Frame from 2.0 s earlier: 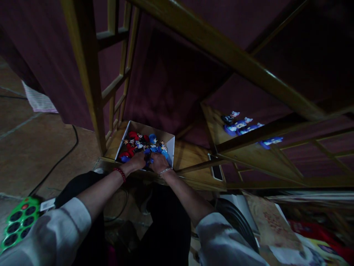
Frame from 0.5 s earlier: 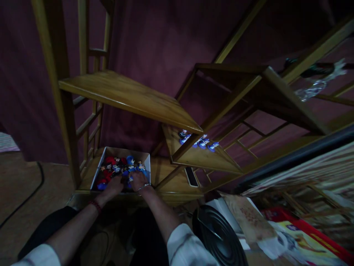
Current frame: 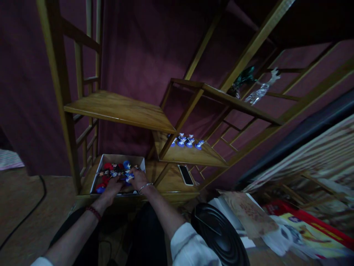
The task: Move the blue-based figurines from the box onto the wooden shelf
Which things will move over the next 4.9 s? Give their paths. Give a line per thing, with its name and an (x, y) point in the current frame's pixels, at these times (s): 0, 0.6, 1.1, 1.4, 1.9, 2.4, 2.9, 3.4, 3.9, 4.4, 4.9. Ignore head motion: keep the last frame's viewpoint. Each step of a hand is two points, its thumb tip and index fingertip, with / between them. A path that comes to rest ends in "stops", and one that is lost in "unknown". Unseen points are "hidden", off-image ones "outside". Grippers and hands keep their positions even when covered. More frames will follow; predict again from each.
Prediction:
small white figurine on blue base: (128, 177) (140, 181) (153, 181) (162, 180) (183, 179) (193, 174) (195, 169) (196, 163) (189, 153) (179, 149) (179, 149)
left hand: (125, 183)/(128, 178) (137, 188)/(140, 182) (151, 186)/(151, 179) (162, 183)/(161, 177) (182, 182)/(181, 177) (195, 181)/(193, 173) (194, 174)/(193, 167) (194, 169)/(192, 163) (184, 161)/(186, 154) (182, 165)/(181, 155) (181, 164)/(181, 155)
right hand: (131, 181)/(129, 174) (143, 185)/(138, 174) (155, 186)/(154, 178) (164, 183)/(161, 178) (184, 183)/(180, 179) (195, 177)/(189, 174) (200, 170)/(195, 164) (199, 166)/(196, 164) (190, 154)/(188, 153) (180, 151)/(179, 151) (179, 151)/(179, 151)

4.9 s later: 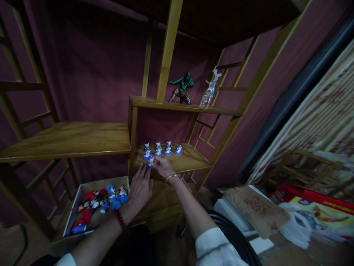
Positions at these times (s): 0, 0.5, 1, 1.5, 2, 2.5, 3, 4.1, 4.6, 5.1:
left hand: (151, 179)/(150, 169) (151, 180)/(151, 170) (151, 179)/(150, 169) (150, 179)/(149, 168) (150, 179)/(149, 168) (149, 179)/(148, 168) (148, 181)/(148, 168) (144, 194)/(149, 176) (131, 209)/(138, 195) (100, 221)/(108, 210)
right hand: (151, 164)/(151, 164) (151, 164)/(149, 157) (151, 164)/(149, 161) (151, 164)/(149, 160) (151, 164)/(150, 158) (154, 163)/(150, 158) (154, 164)/(150, 158) (156, 168)/(154, 162) (135, 199)/(131, 193) (109, 210)/(104, 207)

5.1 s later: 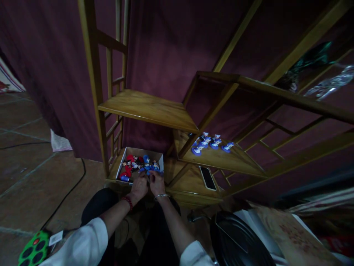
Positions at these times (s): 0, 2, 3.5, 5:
small white and blue figurine: hidden (144, 169) (142, 167) (156, 165)
left hand: (145, 181)/(150, 176) (143, 171)/(144, 168) (141, 173)/(142, 169) (148, 176)/(149, 174)
right hand: (152, 176)/(148, 172) (146, 169)/(144, 165) (142, 169)/(143, 166) (157, 166)/(158, 162)

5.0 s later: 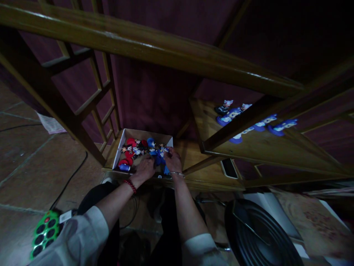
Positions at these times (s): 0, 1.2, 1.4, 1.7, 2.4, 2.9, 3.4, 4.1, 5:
small white and blue figurine: (164, 151) (169, 150) (169, 149) (167, 149) (165, 150) (164, 150) (161, 153) (155, 154) (153, 155)
round blue figurine base: hidden hidden hidden (158, 152) (157, 152) (157, 151) (155, 156) (151, 157) (146, 160)
left hand: (154, 166)/(155, 162) (165, 162)/(168, 160) (160, 157)/(165, 154) (154, 150)/(157, 148) (152, 151)/(156, 146) (152, 150)/(157, 146) (148, 154)/(153, 153) (148, 157)/(151, 152) (145, 157)/(146, 152)
right hand: (165, 152)/(166, 147) (169, 151)/(171, 147) (170, 150)/(172, 146) (168, 151)/(169, 146) (165, 152)/(165, 147) (165, 152)/(166, 147) (162, 153)/(163, 148) (155, 154)/(156, 150) (154, 156)/(154, 151)

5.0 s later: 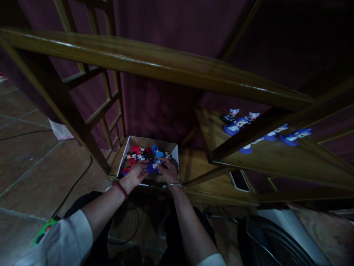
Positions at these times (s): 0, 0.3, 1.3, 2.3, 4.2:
left hand: (149, 166)/(151, 160) (149, 166)/(150, 160) (149, 168)/(151, 162) (150, 168)/(151, 165) (150, 174)/(152, 171)
right hand: (158, 164)/(159, 160) (158, 165)/(158, 161) (156, 168)/(156, 163) (156, 169)/(156, 164) (155, 170)/(155, 166)

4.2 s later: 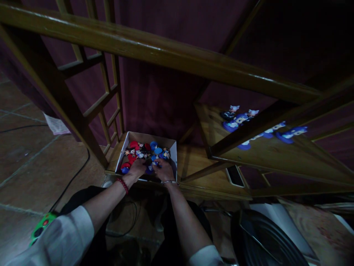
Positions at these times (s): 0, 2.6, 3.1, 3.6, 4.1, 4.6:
left hand: (149, 170)/(151, 166) (146, 170)/(149, 167) (142, 167)/(145, 168) (143, 168)/(147, 166) stops

